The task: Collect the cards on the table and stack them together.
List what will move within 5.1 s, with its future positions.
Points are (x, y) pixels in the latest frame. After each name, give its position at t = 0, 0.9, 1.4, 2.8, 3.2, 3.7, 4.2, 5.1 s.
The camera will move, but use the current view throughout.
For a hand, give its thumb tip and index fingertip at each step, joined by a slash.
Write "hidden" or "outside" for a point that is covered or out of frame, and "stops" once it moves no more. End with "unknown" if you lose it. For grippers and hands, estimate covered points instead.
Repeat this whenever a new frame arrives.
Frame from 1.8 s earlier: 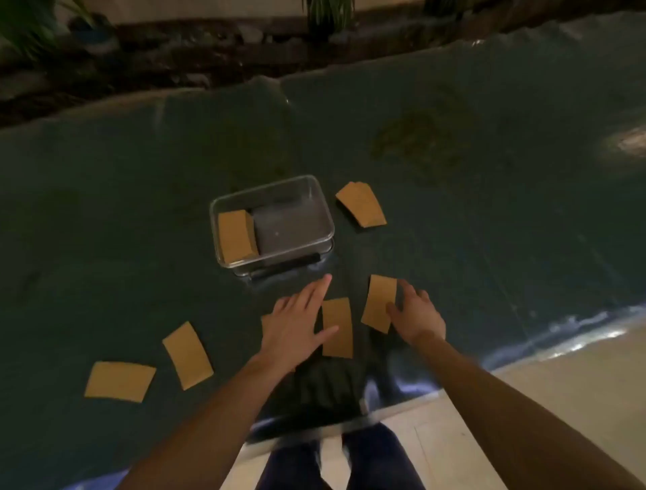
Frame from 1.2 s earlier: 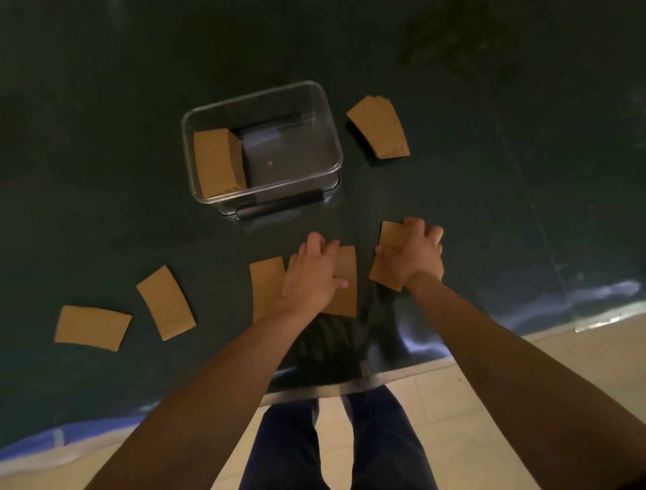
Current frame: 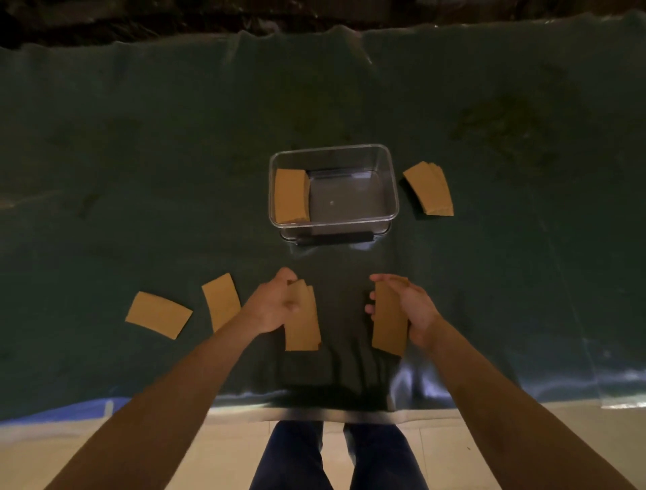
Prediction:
brown cardboard card stack: (390, 316) (326, 336) (318, 340) (275, 281) (293, 260) (286, 277) (342, 302) (519, 260)
brown cardboard card: (222, 301) (297, 320) hidden hidden hidden hidden hidden hidden
brown cardboard card: (158, 314) (158, 314) (158, 314) (158, 314) (169, 315) (224, 318) hidden hidden
left hand: (295, 304)/(297, 282) (280, 312)/(282, 298) (311, 321)/(320, 270) (270, 333)/(264, 237) (174, 308)/(144, 288) (215, 293)/(221, 286) (334, 263)/(347, 243) (531, 303)/(581, 195)
right hand: (384, 280)/(371, 279) (285, 298)/(294, 293) (288, 296)/(287, 301) (291, 226)/(266, 257) (306, 207)/(272, 241) (263, 236)/(268, 249) (346, 240)/(315, 274) (535, 182)/(478, 210)

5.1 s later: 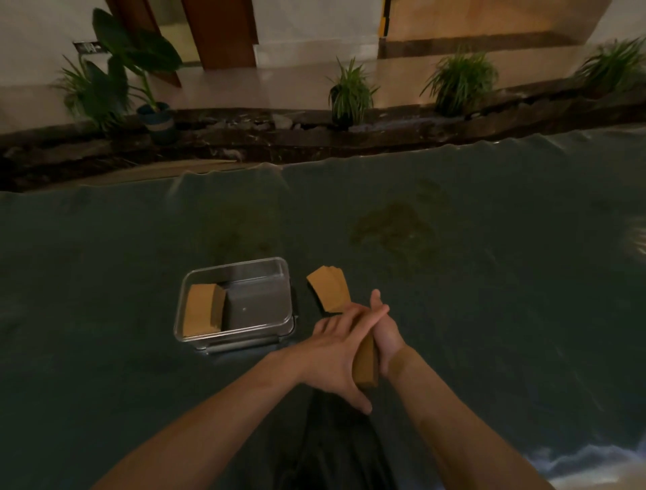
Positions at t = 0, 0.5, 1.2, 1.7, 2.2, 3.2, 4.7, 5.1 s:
brown cardboard card stack: (365, 359) (339, 311) (326, 302) (329, 301) (331, 302) (325, 283) (311, 350) (200, 412)
small fanned pile of brown cards: (330, 288) (330, 288) (330, 288) (330, 288) (330, 288) (336, 274) hidden hidden
left hand: (369, 402)/(389, 302) (349, 346)/(357, 264) (334, 276)/(334, 286) (345, 289)/(338, 293) (340, 281)/(334, 280) (317, 280)/(317, 282) (324, 338)/(306, 331) (201, 394)/(201, 399)
right hand: (374, 288)/(341, 313) (338, 268)/(316, 290) (315, 331)/(311, 318) (315, 320)/(312, 319) (322, 304)/(330, 295) (335, 279)/(334, 277) (317, 366)/(314, 339) (209, 427)/(202, 393)

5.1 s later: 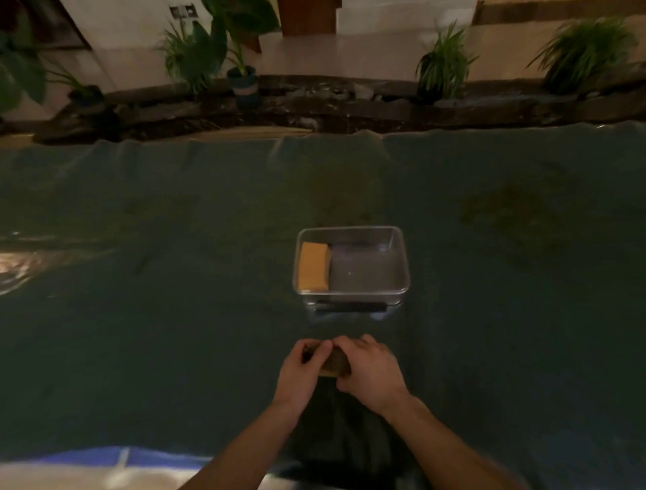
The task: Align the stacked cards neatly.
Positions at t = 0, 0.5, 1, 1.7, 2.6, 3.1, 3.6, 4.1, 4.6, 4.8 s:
brown cardboard card stack: (329, 361) (302, 353) (302, 352) (303, 355) (306, 352) (315, 353) (311, 354) (321, 355) stops
left hand: (329, 345)/(328, 349) (302, 337)/(300, 340) (301, 338)/(298, 334) (267, 344)/(268, 329) (300, 349)/(294, 328) (306, 330)/(311, 326) (305, 369)/(307, 339) (310, 366)/(304, 346) stops
right hand: (339, 376)/(331, 343) (307, 367)/(307, 338) (305, 369)/(312, 340) (305, 370)/(313, 342) (308, 367)/(316, 339) (309, 365)/(320, 343) (312, 367)/(321, 339) (350, 355)/(389, 328) (334, 368)/(358, 344) (337, 364)/(361, 343)

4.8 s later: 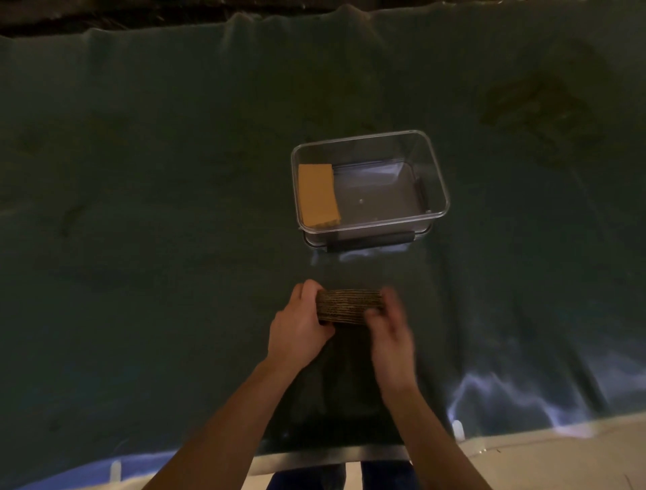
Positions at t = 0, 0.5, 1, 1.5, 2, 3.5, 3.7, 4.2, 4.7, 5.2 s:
brown cardboard card stack: (349, 306) (348, 306) (342, 307) (339, 305) (338, 316) (333, 334) (334, 334) (325, 313) (325, 311) (326, 316)
left hand: (334, 322)/(323, 299) (335, 320)/(320, 298) (324, 321)/(318, 297) (322, 321)/(312, 297) (320, 332)/(313, 304) (312, 349)/(308, 320) (313, 347)/(307, 321) (323, 342)/(306, 303) (337, 340)/(329, 298) (330, 347)/(329, 303)
right hand: (373, 315)/(396, 286) (348, 325)/(378, 287) (355, 323)/(359, 293) (352, 318)/(366, 296) (351, 329)/(359, 295) (353, 338)/(356, 310) (353, 337)/(356, 312) (334, 349)/(339, 323) (323, 342)/(326, 286) (319, 345)/(327, 299)

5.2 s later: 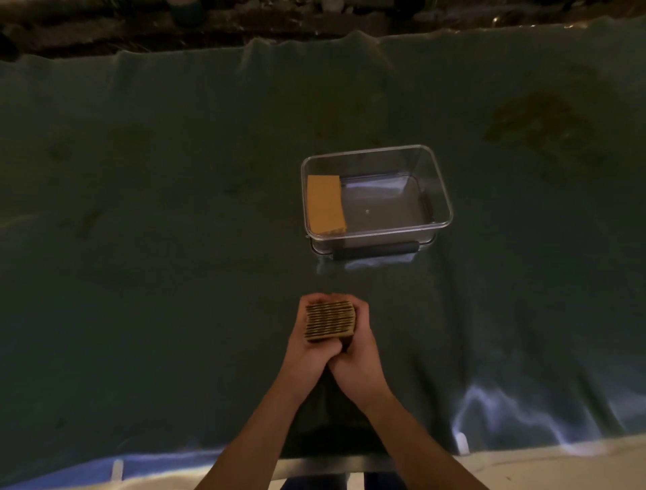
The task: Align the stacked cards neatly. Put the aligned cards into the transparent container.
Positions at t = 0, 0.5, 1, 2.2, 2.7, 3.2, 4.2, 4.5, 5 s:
brown cardboard card stack: (330, 320) (334, 322) (337, 302) (482, 224) (482, 187) (416, 176) (400, 183) (405, 195) (417, 198)
left hand: (334, 351)/(334, 308) (342, 350)/(344, 316) (351, 340)/(365, 307) (494, 166)/(489, 178) (504, 133)/(498, 148) (422, 133)/(423, 145) (402, 170)/(389, 173) (407, 184)/(387, 181) (414, 190)/(407, 189)
right hand: (323, 350)/(332, 303) (332, 352)/(338, 304) (327, 336)/(342, 284) (471, 260)/(460, 205) (477, 205)/(451, 167) (402, 191)/(411, 145) (450, 151)/(451, 149) (436, 178)/(433, 178) (436, 177)/(434, 179)

